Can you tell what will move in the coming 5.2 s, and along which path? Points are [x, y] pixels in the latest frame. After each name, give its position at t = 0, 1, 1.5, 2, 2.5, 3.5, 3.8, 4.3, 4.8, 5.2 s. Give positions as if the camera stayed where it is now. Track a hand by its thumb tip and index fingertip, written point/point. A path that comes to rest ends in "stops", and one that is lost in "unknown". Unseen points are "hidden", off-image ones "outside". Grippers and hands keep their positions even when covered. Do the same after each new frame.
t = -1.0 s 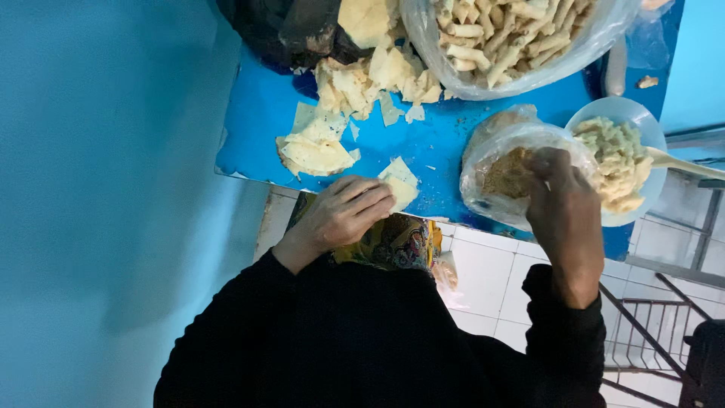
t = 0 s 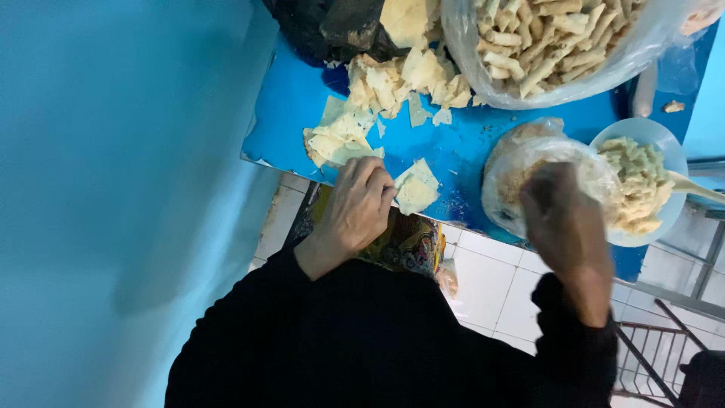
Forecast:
thin pale pastry wrapper: [416, 187] [416, 186] [420, 185] [419, 184] [419, 185] [420, 175] [419, 172] [420, 175] [420, 170] [419, 178]
left hand: [395, 192]/[387, 185] [403, 192]/[400, 189] [397, 205]/[409, 192] [391, 212]/[413, 195] [400, 212]/[412, 199] [410, 190]/[411, 186] [407, 188]/[412, 181] [409, 182]/[413, 180] [400, 189]/[408, 176] [403, 202]/[412, 186]
right hand: [518, 193]/[534, 183] [437, 186]/[440, 165] [445, 194]/[448, 156] [433, 186]/[443, 158] [427, 190]/[435, 165] [430, 195]/[435, 158] [427, 188]/[437, 147] [427, 184]/[443, 140] [433, 189]/[434, 158] [430, 193]/[432, 165]

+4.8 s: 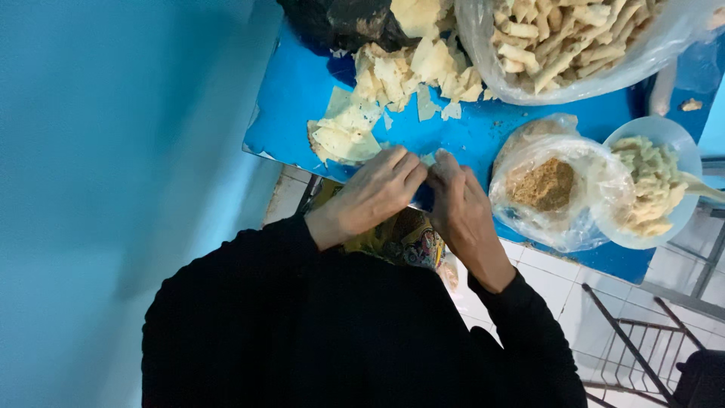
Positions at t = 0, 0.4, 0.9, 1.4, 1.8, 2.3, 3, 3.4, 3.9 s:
speckled pale pastry wrapper: [347, 124] [347, 124] [347, 124] [350, 116] [353, 111] [407, 110] [424, 161] [414, 169] [409, 175]
left hand: [406, 183]/[414, 170] [409, 196]/[418, 181] [429, 177]/[420, 124] [356, 118]/[363, 87] [324, 103]/[337, 75] [327, 104]/[339, 80] [404, 196]/[408, 184] [385, 187]/[399, 185] [389, 208]/[395, 189]
right hand: [439, 184]/[443, 152] [436, 188]/[440, 159] [460, 189]/[452, 137] [437, 166]/[444, 121] [469, 118]/[463, 60] [437, 99]/[449, 48] [605, 230]/[612, 205] [619, 267]/[620, 234] [628, 283]/[618, 259]

